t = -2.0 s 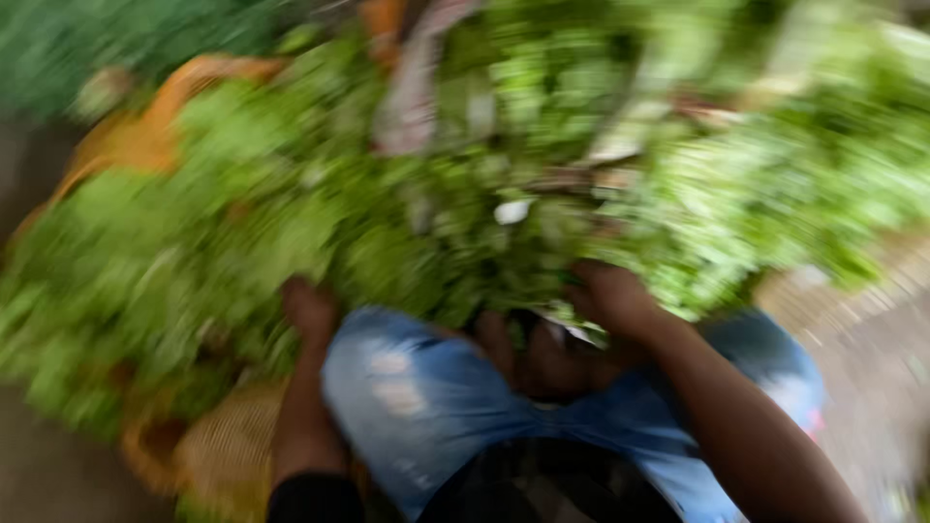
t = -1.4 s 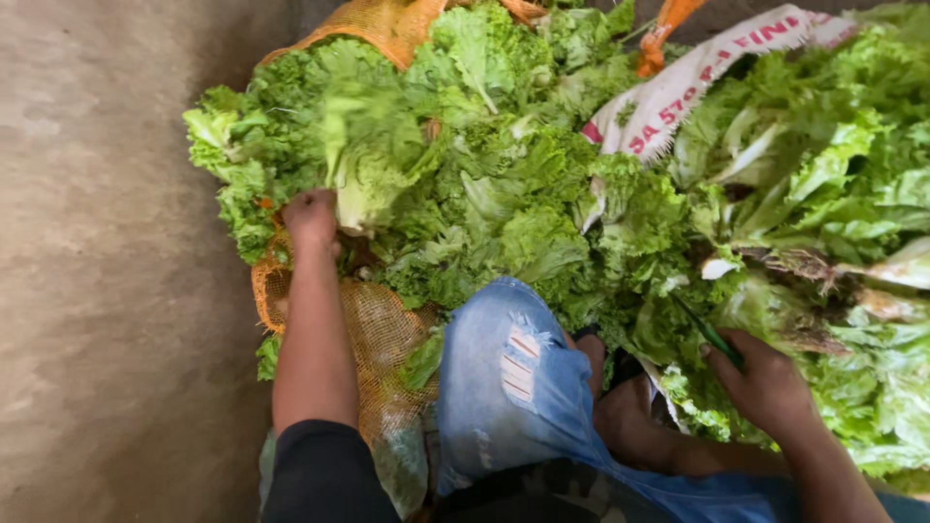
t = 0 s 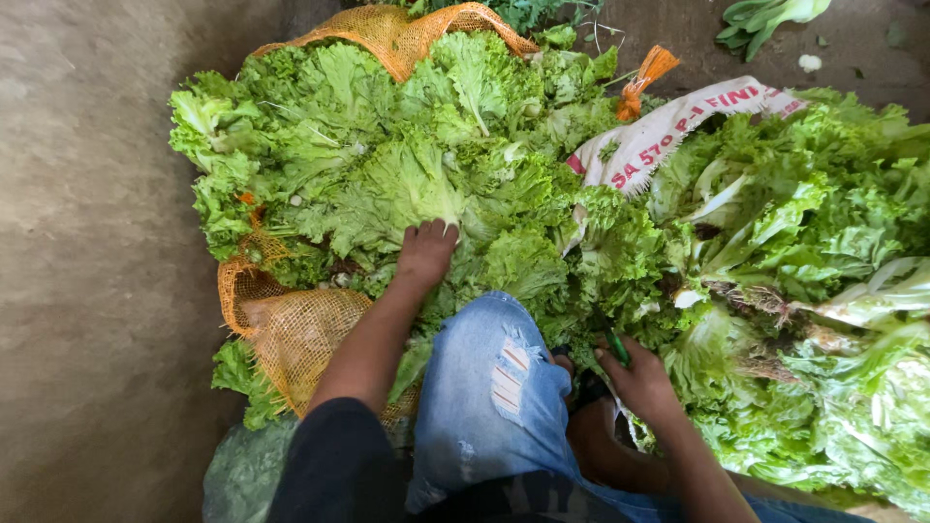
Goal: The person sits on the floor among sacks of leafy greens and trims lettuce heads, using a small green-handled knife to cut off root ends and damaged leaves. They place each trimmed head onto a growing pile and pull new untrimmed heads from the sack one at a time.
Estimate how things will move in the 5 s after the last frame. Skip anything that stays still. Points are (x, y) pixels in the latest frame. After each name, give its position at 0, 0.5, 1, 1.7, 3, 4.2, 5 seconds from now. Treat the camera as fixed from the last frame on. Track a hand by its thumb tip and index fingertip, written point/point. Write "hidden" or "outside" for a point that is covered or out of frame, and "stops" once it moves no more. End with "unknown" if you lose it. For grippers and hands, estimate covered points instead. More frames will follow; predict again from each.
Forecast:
green-handled knife: (613, 341) (593, 343) (582, 284) (441, 145) (468, 162) (546, 194) (418, 223)
pale green lettuce head: (416, 186) (423, 181) (410, 168) (415, 234) (370, 109) (341, 150) (371, 153)
lettuce leaf with white stalk: hidden hidden hidden hidden hidden (602, 138) (558, 103)
left hand: (434, 260)/(452, 231) (459, 236)/(458, 217) (362, 163)/(355, 134) (416, 182)/(417, 158) (312, 147)/(294, 137) (361, 236)/(348, 229) (405, 249)/(413, 241)
right hand: (600, 353)/(603, 342) (588, 358)/(590, 344) (576, 304)/(572, 297) (442, 183)/(442, 156) (435, 188)/(436, 185) (511, 197)/(517, 188) (410, 245)/(423, 238)

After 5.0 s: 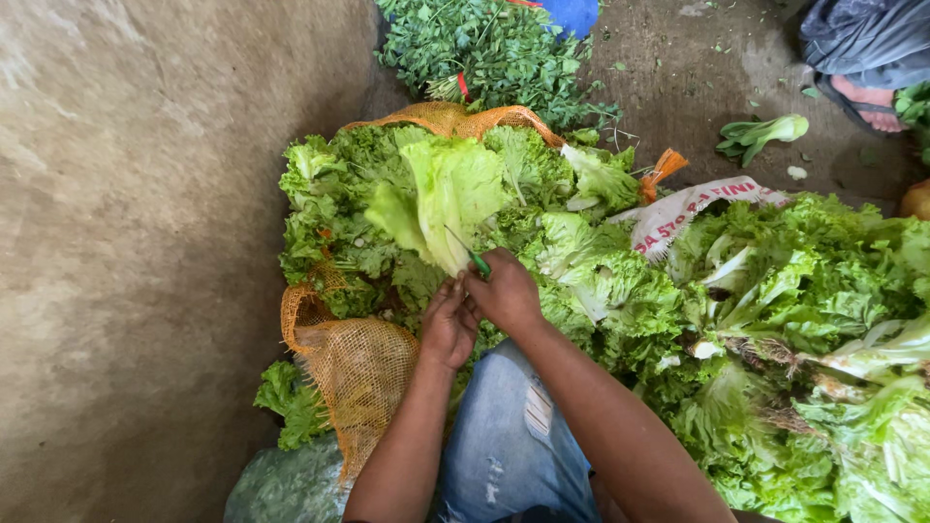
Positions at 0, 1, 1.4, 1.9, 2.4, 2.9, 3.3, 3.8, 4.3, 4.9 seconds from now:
green-handled knife: (475, 260) (500, 250) (523, 227) (510, 233) (516, 252) (495, 275) (539, 268) (485, 225) (482, 232) (495, 255)
pale green lettuce head: (443, 200) (398, 220) (458, 278) (479, 312) (416, 305) (412, 312) (436, 309) (442, 295) (451, 300) (442, 307)
left hand: (458, 284)/(465, 278) (468, 270)/(474, 258) (490, 310)/(486, 291) (480, 286)/(471, 261) (470, 268)/(460, 250) (474, 278)/(466, 267) (458, 259)/(444, 252) (468, 251)/(474, 239) (456, 264)/(459, 236) (459, 258)/(452, 250)
right hand: (467, 278)/(478, 273) (477, 274)/(487, 260) (503, 258)/(506, 235) (488, 268)/(485, 251) (506, 260)/(511, 246) (502, 290)/(503, 282) (530, 280)/(541, 277) (468, 248)/(470, 216) (473, 262)/(469, 224) (507, 263)/(502, 243)

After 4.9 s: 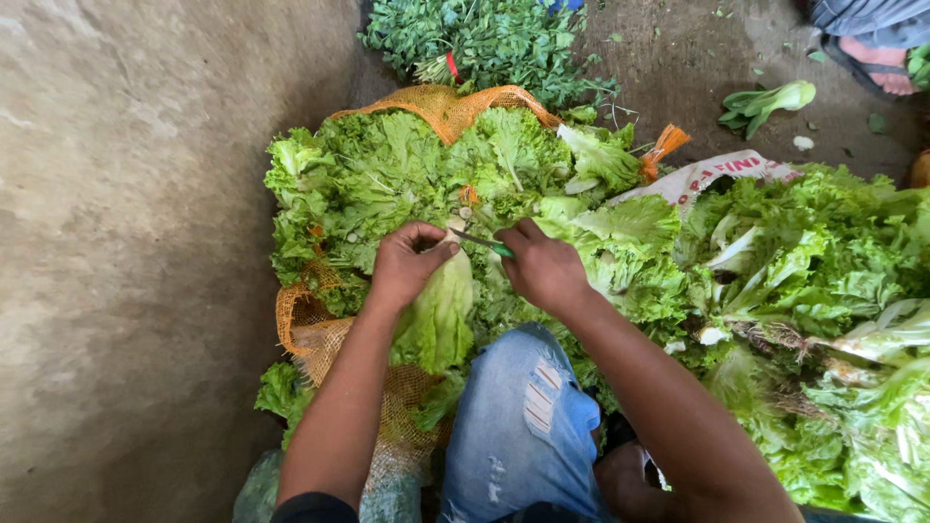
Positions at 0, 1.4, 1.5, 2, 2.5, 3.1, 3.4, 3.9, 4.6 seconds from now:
green-handled knife: (491, 245) outside hidden outside outside (782, 416) (757, 406) (741, 408) (728, 404)
pale green lettuce head: (439, 302) outside outside outside hidden hidden hidden hidden hidden
left hand: (454, 251)/(446, 242) (482, 230)/(479, 214) unknown
right hand: (505, 253)/(498, 233) outside outside outside outside (754, 409)/(758, 393) (730, 402)/(735, 385) (712, 402)/(720, 388) (706, 405)/(714, 385)

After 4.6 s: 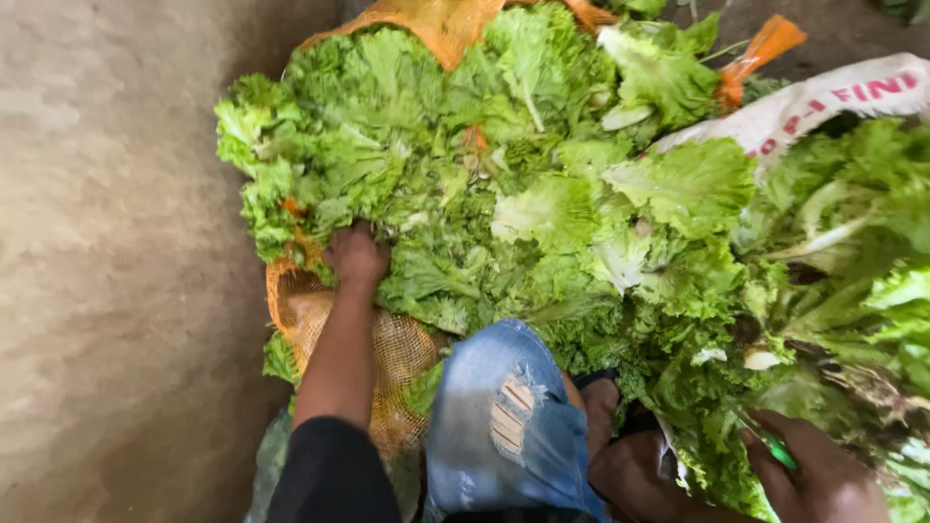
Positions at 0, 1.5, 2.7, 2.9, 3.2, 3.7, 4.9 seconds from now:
green-handled knife: (773, 446) (763, 448) (538, 265) (530, 254) (527, 250) hidden (616, 301)
slender lettuce head with dark root: hidden (472, 112) (486, 162) (488, 160) (494, 164) (497, 179) (403, 177)
small frilly lettuce head: hidden (484, 211) (561, 200) (561, 197) (561, 199) (569, 212) (519, 270)
left hand: (387, 245)/(368, 229) (424, 196)/(409, 174) (503, 252)/(502, 248) (504, 255)/(502, 245) (505, 258)/(503, 245) (503, 274)/(503, 268) (431, 261)/(431, 251)
right hand: (742, 442)/(760, 417) (739, 452)/(752, 424) (546, 289)/(561, 278) (538, 276)/(553, 269) (536, 271)/(548, 269) (542, 291)/(545, 277) (610, 326)/(612, 327)

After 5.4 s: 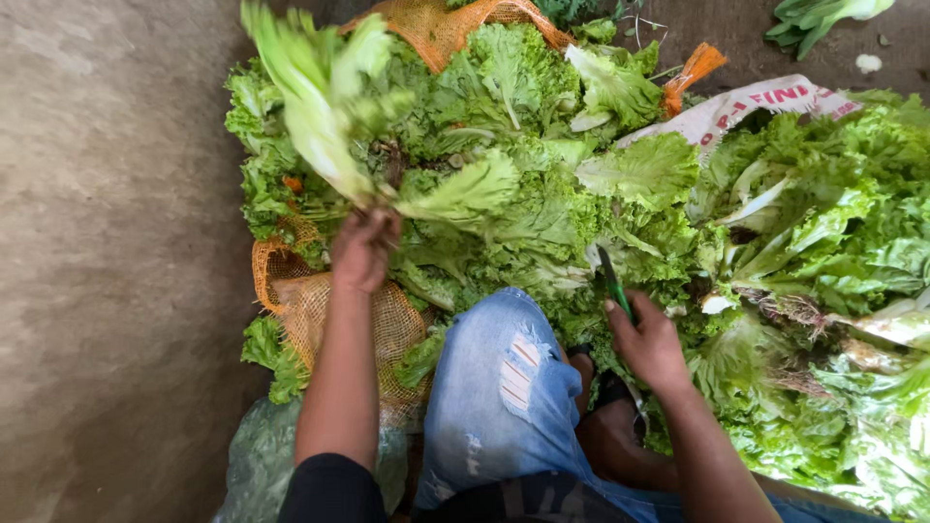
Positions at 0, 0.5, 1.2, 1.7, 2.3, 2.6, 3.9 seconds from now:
green-handled knife: (615, 288) (612, 298) (622, 320) (624, 304) (613, 210) (596, 214) (601, 177)
slender lettuce head with dark root: (323, 109) (362, 168) (343, 171) stops
small frilly lettuce head: (465, 189) (423, 230) (538, 207) (567, 177) (583, 263) (572, 266) (581, 271)
left hand: (380, 216)/(378, 207) (345, 233)/(350, 233) (493, 215)/(485, 209) (529, 174)/(520, 157) (592, 229)/(601, 190) (575, 239)/(583, 199) (567, 224)/(577, 182)
right hand: (610, 308)/(613, 303) (605, 312)/(616, 298) (613, 335)/(624, 323) (611, 316)/(620, 305) (610, 236)/(613, 212) (603, 240)/(597, 223) (579, 220)/(579, 195)

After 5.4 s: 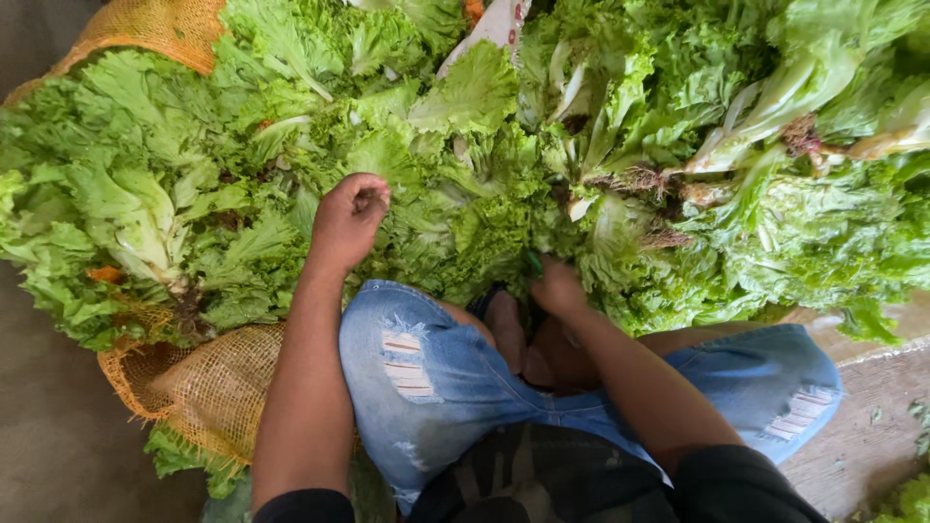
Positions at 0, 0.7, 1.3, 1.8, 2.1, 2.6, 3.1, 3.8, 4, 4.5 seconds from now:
green-handled knife: (533, 263) (498, 207) (491, 45) (471, 157) (456, 150) (488, 128) (426, 141) (398, 28) (439, 7) (375, 44)
small frilly lettuce head: hidden (472, 245) (457, 160) (443, 202) (428, 201) (410, 181) (412, 203) (344, 174) (276, 166) (342, 176)
left hand: (386, 202)/(384, 190) (401, 194)/(396, 175) (463, 183)/(443, 130) (436, 165)/(408, 114) (440, 170)/(400, 115) (422, 169)/(374, 126) (434, 185)/(383, 129) (308, 162)/(288, 118) (227, 154)/(203, 106) (325, 86)/(307, 30)
right hand: (526, 271)/(532, 246) (499, 237)/(519, 203) (471, 98)/(480, 100) (504, 164)/(494, 137) (482, 164)/(474, 138) (493, 145)/(500, 142) (418, 175)/(412, 140) (431, 62)/(417, 36) (439, 47)/(446, 31) (371, 109)/(369, 51)

